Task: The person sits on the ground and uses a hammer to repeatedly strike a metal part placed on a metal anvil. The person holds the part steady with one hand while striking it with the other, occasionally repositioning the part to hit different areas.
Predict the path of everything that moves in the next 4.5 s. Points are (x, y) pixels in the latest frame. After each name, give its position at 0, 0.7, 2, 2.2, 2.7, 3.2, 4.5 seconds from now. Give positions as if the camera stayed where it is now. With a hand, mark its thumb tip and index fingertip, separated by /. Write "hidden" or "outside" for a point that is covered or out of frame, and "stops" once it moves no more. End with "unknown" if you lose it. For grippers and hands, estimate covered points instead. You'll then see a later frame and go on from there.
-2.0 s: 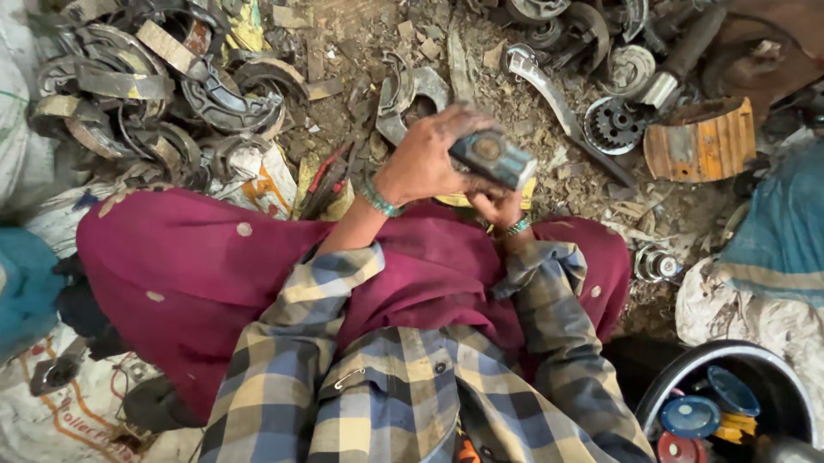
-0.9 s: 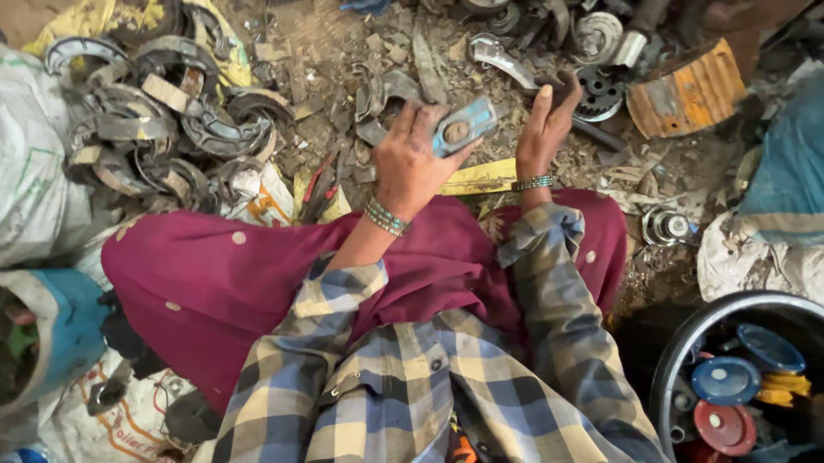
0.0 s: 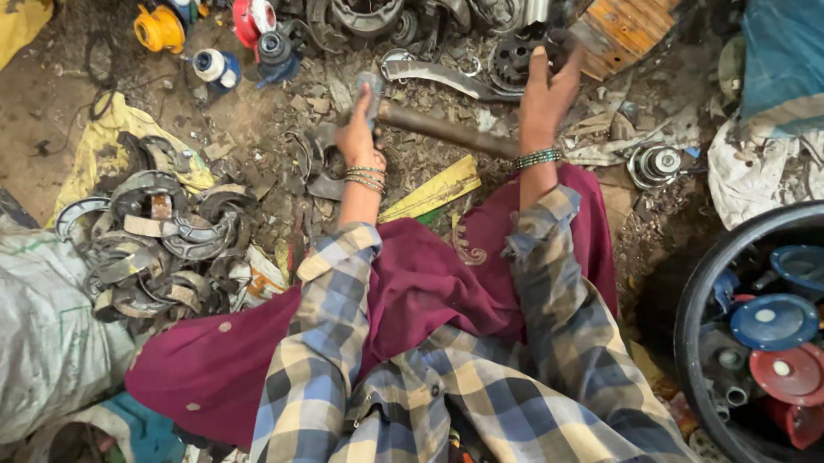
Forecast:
short sledgehammer with blue head: (412, 121) (430, 137) (423, 139) stops
curved metal chopping blade: (471, 86) (471, 86) (443, 95) (431, 105) (365, 111) (338, 145) (399, 98)
curved metal brake shoe: (297, 158) (297, 158) (314, 141) (310, 136) (315, 146) (310, 152) (319, 147)
left hand: (366, 73)/(372, 99) (417, 150)/(406, 138) (356, 128)/(341, 116) (353, 127)/(342, 105) (352, 135)/(338, 118) (355, 133)/(344, 117) (378, 122)/(362, 107)
right hand: (541, 33)/(562, 16) (508, 81)/(530, 71) (488, 120)/(508, 112) (476, 122)/(482, 115) (439, 178)/(438, 137) (425, 189)/(414, 142) (449, 77)/(470, 42)

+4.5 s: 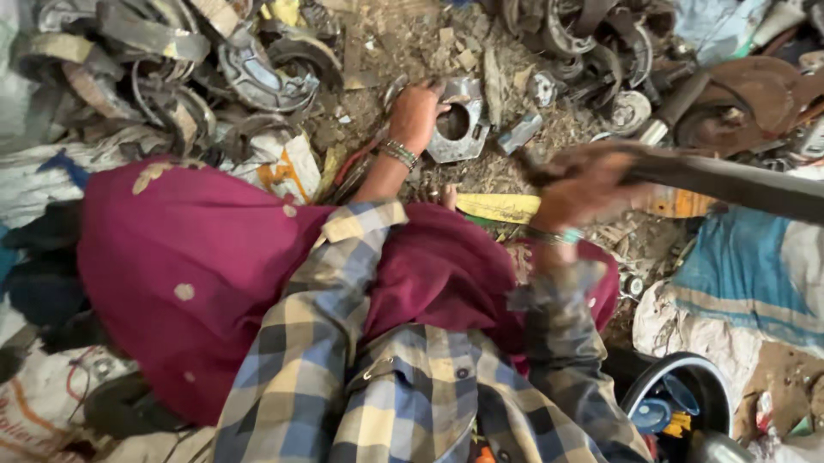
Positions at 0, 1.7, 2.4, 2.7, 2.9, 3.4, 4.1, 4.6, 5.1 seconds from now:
curved metal chopping blade: (721, 177) (728, 118) (714, 178) (501, 98) (721, 132) (600, 110) (620, 95) (530, 100) (491, 106)
left hand: (455, 99)/(450, 74) (454, 96)/(452, 71) (447, 101)/(447, 73) (445, 95)/(445, 79) (449, 103)/(446, 79) (450, 105)/(438, 100) (449, 104)/(440, 97) (447, 99)/(446, 86) (447, 103)/(449, 79)
right hand: (599, 138)/(632, 130) (686, 109)/(669, 98) (621, 140)/(646, 135) (476, 166)/(496, 147) (664, 125)/(685, 109) (561, 138)/(587, 130) (564, 140)/(585, 135) (496, 163)/(518, 145) (480, 164)/(498, 151)

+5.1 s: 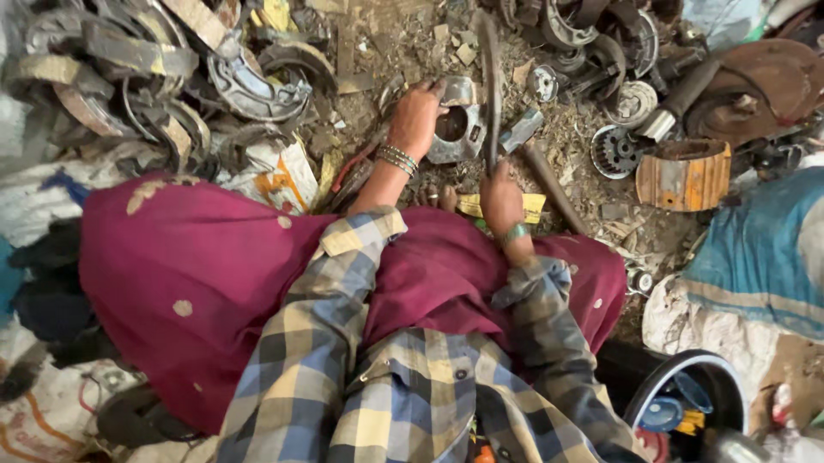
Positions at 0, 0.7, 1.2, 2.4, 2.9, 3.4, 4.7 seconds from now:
curved metal chopping blade: (492, 100) (529, 83) (484, 90) (577, 99) (722, 175) (707, 129) (485, 111)
left hand: (446, 99)/(447, 74) (451, 99)/(451, 83) (444, 92)/(446, 73) (448, 99)/(448, 75) (447, 105)/(442, 85) (445, 106)/(443, 81) (438, 102)/(428, 62)
right hand: (482, 160)/(501, 147) (496, 162)/(526, 141) (489, 164)/(507, 146) (531, 159)/(542, 146) (604, 138)/(636, 131) (607, 144)/(632, 131) (465, 165)/(484, 149)

